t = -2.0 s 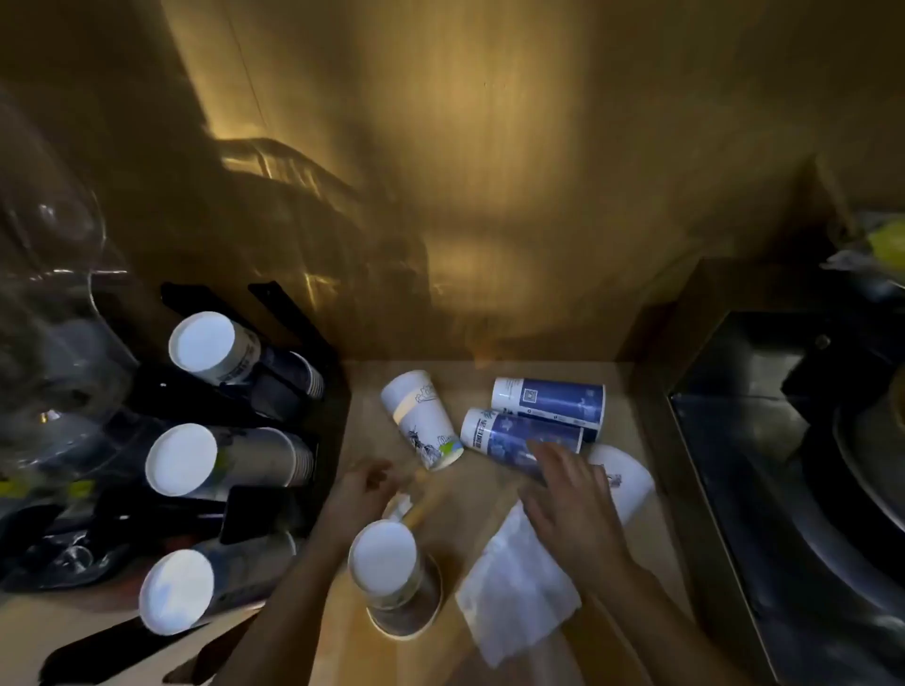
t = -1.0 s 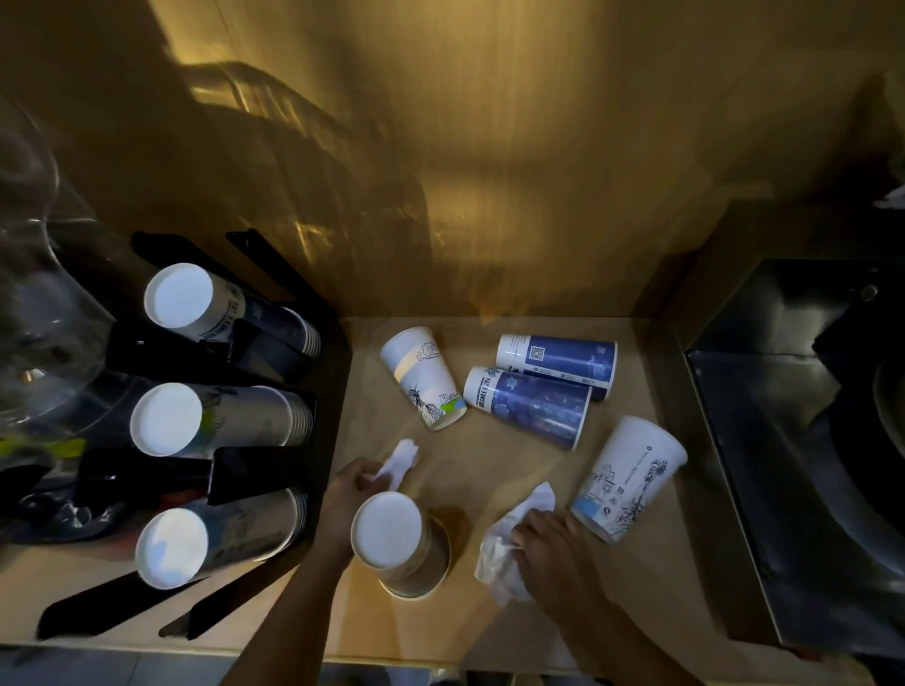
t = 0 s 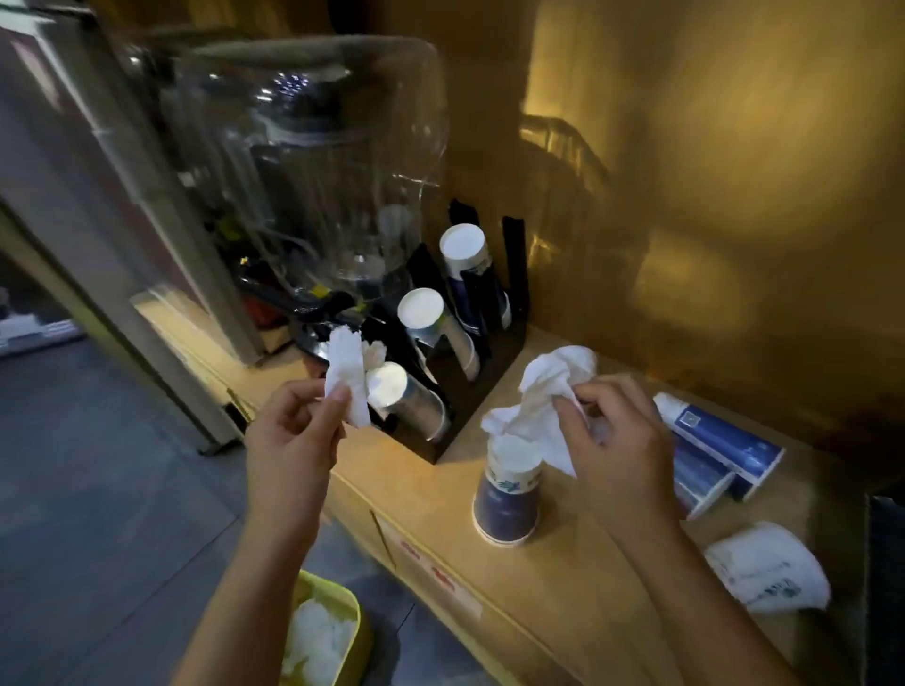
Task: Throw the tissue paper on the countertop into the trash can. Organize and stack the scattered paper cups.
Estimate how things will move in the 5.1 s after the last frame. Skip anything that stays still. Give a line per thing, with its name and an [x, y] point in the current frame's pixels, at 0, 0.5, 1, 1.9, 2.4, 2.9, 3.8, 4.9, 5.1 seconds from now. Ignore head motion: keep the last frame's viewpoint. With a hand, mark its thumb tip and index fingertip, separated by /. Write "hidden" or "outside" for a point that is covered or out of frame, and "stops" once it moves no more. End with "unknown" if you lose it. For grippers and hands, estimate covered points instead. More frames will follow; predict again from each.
small white tissue: [349, 372] [94, 502] [104, 589] [237, 637] [237, 637] hidden hidden hidden hidden
large white tissue: [544, 403] [245, 454] [204, 514] [266, 633] [266, 633] hidden hidden hidden hidden
white paper cup with blue patch: [766, 569] [766, 569] [766, 569] [766, 569] [766, 569] [766, 569] [766, 569] [744, 566] [744, 568]
left hand: [342, 387]/[349, 393] [95, 520]/[90, 535] [106, 604]/[102, 614] [293, 680]/[273, 660] [179, 567]/[174, 559] [199, 330]/[199, 319] [594, 320]/[585, 313] [543, 421]/[577, 400] [544, 406]/[560, 402]
right hand: [556, 397]/[563, 398] [275, 436]/[285, 437] [226, 511]/[223, 506] [322, 640]/[312, 630] [213, 526]/[222, 514] [210, 321]/[215, 298] [666, 319]/[668, 304] [692, 613]/[692, 561] [700, 642]/[696, 578]

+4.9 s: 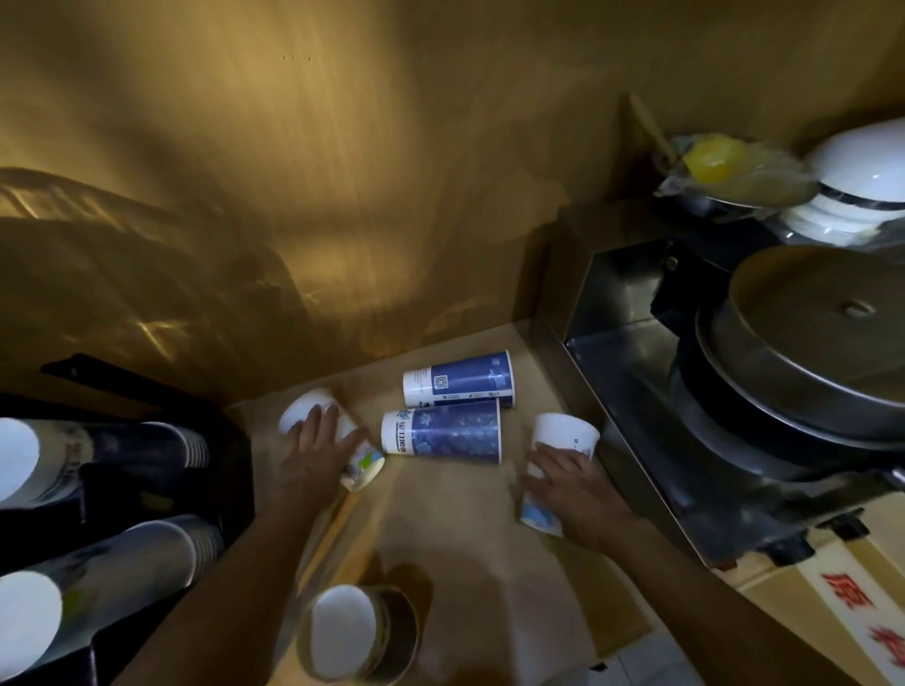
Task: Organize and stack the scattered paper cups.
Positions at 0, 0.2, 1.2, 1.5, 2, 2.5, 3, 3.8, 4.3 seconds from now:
white paper cup with green patch: [331, 438] [322, 445] [389, 478] [390, 479] [394, 512] hidden hidden hidden hidden
white paper cup with blue patch: [557, 470] [556, 468] [547, 455] [488, 427] [365, 445] [392, 474] [397, 477] [398, 485] [398, 485]
left hand: [337, 503]/[350, 450] [327, 488]/[337, 469] [406, 500]/[380, 445] [408, 502]/[379, 444] [414, 496]/[386, 438] [410, 503]/[382, 448] [391, 511]/[387, 457] [421, 387]/[414, 348] [419, 416]/[406, 382]
right hand: [560, 539]/[531, 498] [577, 551]/[541, 506] [531, 504]/[535, 441] [479, 438]/[508, 367] [369, 456]/[369, 384] [390, 492]/[380, 436] [385, 494]/[378, 435] [435, 437]/[428, 397] [427, 455]/[421, 401]

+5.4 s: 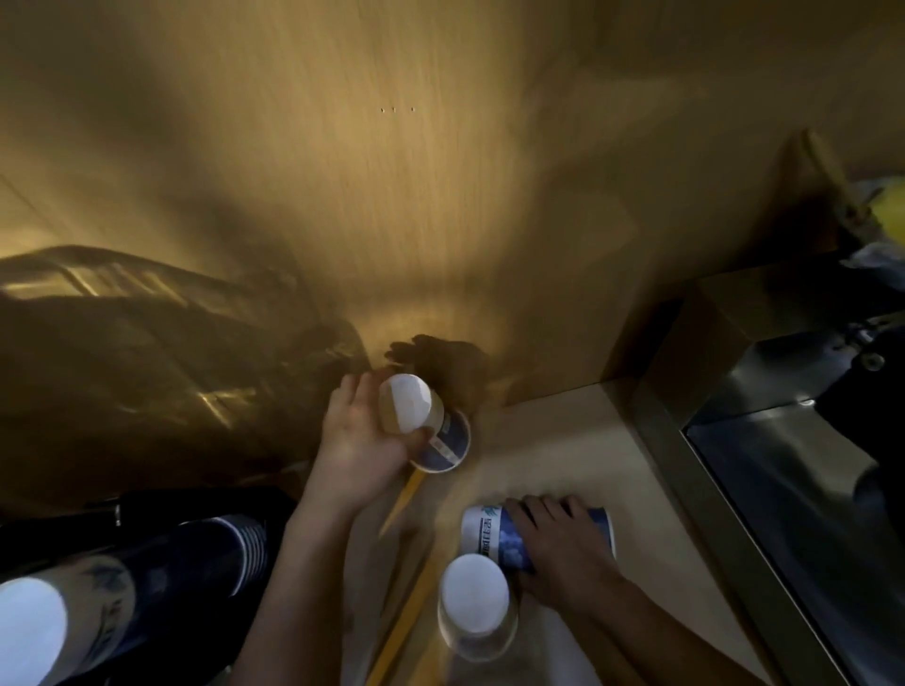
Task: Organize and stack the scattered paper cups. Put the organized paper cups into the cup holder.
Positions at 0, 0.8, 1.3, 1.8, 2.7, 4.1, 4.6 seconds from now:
tall blue paper cup: [427, 421] [413, 509] [416, 552] hidden hidden hidden hidden
tall blue paper cup: [534, 537] [523, 455] [402, 477] [431, 504] [545, 543] outside outside
left hand: [428, 428]/[396, 374] [443, 504]/[408, 450] [448, 509]/[416, 452] [469, 535]/[438, 477] [502, 518]/[496, 483] outside outside
right hand: [513, 564]/[506, 495] [503, 473]/[530, 370] [419, 488]/[462, 383] [430, 531]/[443, 452] [521, 555]/[544, 476] outside outside

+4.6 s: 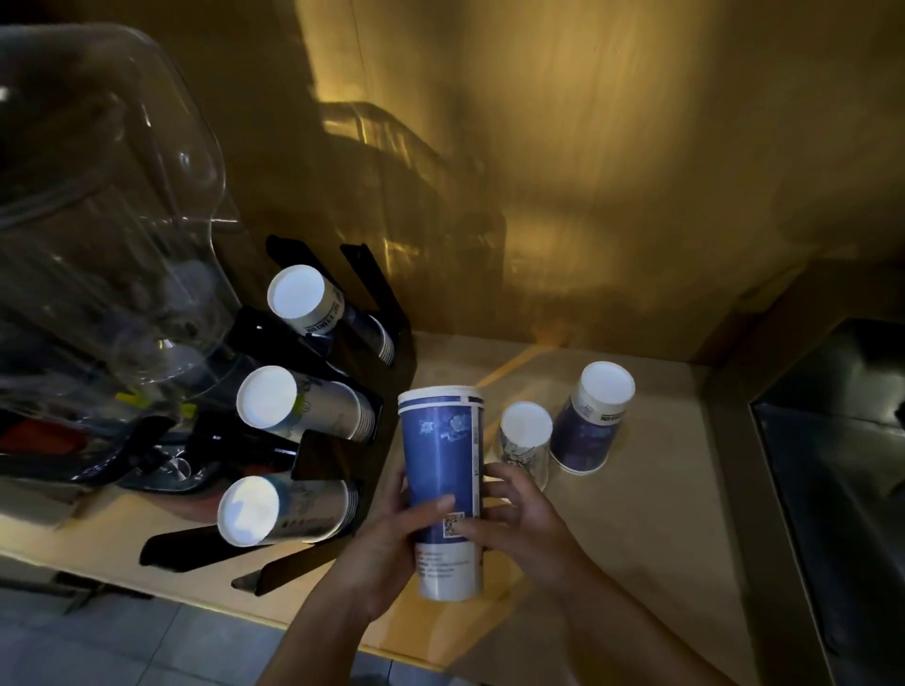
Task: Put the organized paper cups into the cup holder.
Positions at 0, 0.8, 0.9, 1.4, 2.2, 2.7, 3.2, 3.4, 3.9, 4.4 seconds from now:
stack of blue paper cups: [444, 489] [455, 413] [457, 417] [452, 506] [451, 476] [443, 495] [426, 509] [434, 508] [485, 469] [479, 525]
white paper cup with line drawing: hidden [460, 344] [460, 346] [494, 351] [491, 354] [542, 358] [545, 405] [515, 463] stops
left hand: [459, 516]/[444, 450] [505, 450]/[430, 345] [509, 453]/[429, 350] [502, 502]/[429, 373] [509, 517]/[427, 376] [499, 519]/[411, 394] [474, 533]/[399, 414] [482, 525]/[414, 421] [524, 513]/[476, 402] [529, 540]/[501, 419]
right hand: [451, 524]/[473, 465] [465, 380]/[456, 389] [467, 377]/[464, 396] [539, 321]/[532, 337] [541, 376]/[486, 314] [544, 403]/[578, 323] [512, 446]/[559, 383] [523, 427]/[565, 374] [499, 444]/[492, 451] [513, 440]/[510, 458]

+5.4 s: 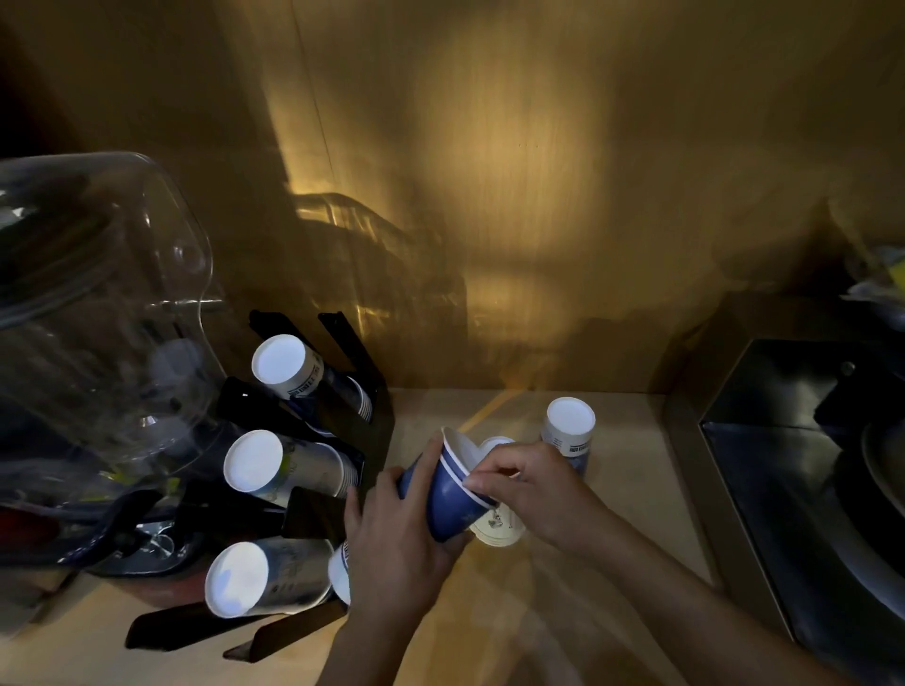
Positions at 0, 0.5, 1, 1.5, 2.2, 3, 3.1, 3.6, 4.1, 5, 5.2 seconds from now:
stack of blue paper cups: [436, 502] [415, 540] [407, 442] [269, 306] [273, 354] [290, 371] stops
white paper cup with line drawing: [498, 509] [498, 509] [498, 509] [498, 509] [498, 509] [498, 509] [498, 509] [498, 493] [490, 514] [276, 400] [239, 409]
left hand: [481, 531]/[434, 435] [420, 465]/[398, 429] [380, 506]/[383, 462] [207, 330]/[274, 332] [274, 344]/[261, 332] [413, 361]/[390, 323] [447, 382]/[423, 348] [471, 456]/[485, 455] [467, 488]/[476, 511] [196, 418]/[240, 422] [171, 407]/[221, 403]
right hand: [463, 475]/[465, 489] [465, 440]/[424, 417] [416, 508]/[409, 414] [297, 391]/[312, 318] [280, 370]/[301, 321] [408, 367]/[416, 319] [441, 383]/[454, 335] [478, 507]/[498, 450] [470, 513]/[492, 464] [247, 435]/[273, 309] [206, 447]/[227, 346]

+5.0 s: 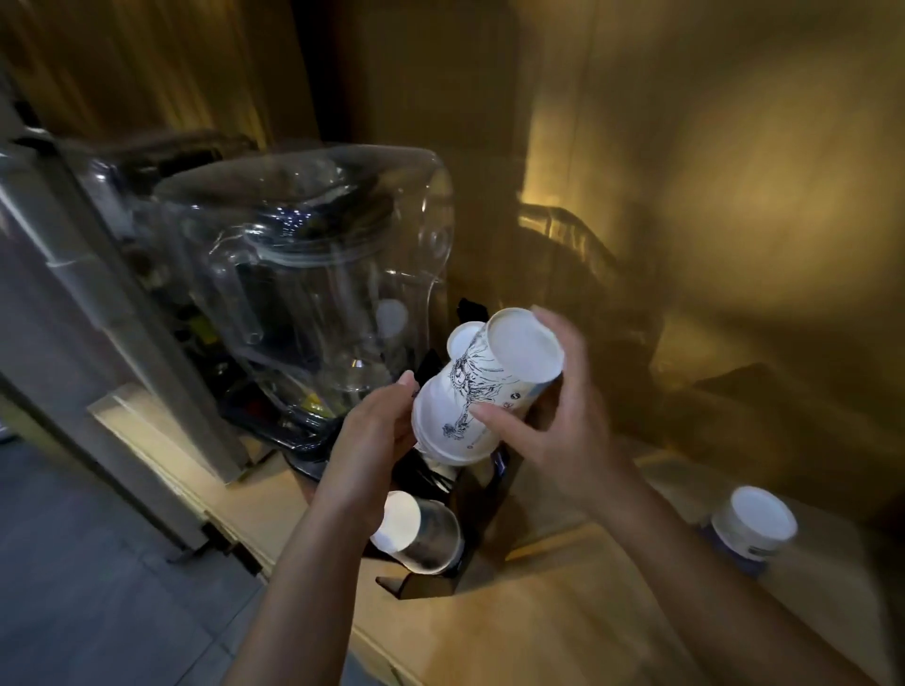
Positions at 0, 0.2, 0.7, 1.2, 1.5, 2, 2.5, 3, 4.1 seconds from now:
tall blue paper cup: [744, 533] [744, 533] [744, 533] [744, 533] [744, 533] [742, 542] [701, 558] [667, 436] [477, 300]
white paper cup with line drawing: [486, 386] [449, 382] [443, 429] [443, 436] stops
left hand: [421, 378]/[447, 394] [402, 362]/[428, 370] [427, 425]/[426, 397] [511, 411]/[501, 368] [651, 457]/[638, 414] [739, 571]/[723, 503] [686, 607]/[653, 556] [593, 473]/[606, 482] [441, 287]/[473, 295]
right hand: [471, 410]/[527, 309] [428, 406]/[468, 328] [442, 447]/[450, 419] [511, 421]/[519, 372] [657, 447]/[685, 401] [727, 545]/[750, 511] [696, 536]/[734, 519] [655, 423]/[698, 379] [462, 298]/[478, 239]

